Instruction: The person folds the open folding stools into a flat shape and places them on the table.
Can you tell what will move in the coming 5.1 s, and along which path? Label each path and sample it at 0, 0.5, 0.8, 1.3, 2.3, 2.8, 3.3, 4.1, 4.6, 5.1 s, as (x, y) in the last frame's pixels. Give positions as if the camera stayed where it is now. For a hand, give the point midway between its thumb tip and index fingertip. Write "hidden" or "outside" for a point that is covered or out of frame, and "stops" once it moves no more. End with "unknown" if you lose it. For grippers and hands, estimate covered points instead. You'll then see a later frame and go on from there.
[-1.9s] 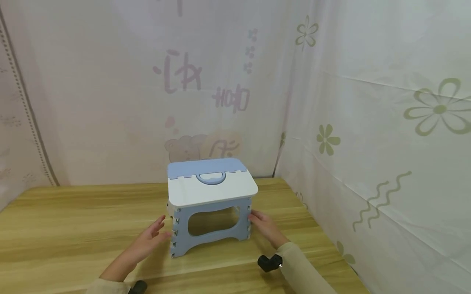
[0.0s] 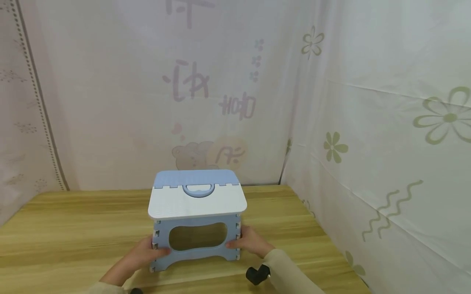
right hand: (235, 236) (233, 236) (234, 240) (234, 244) stops

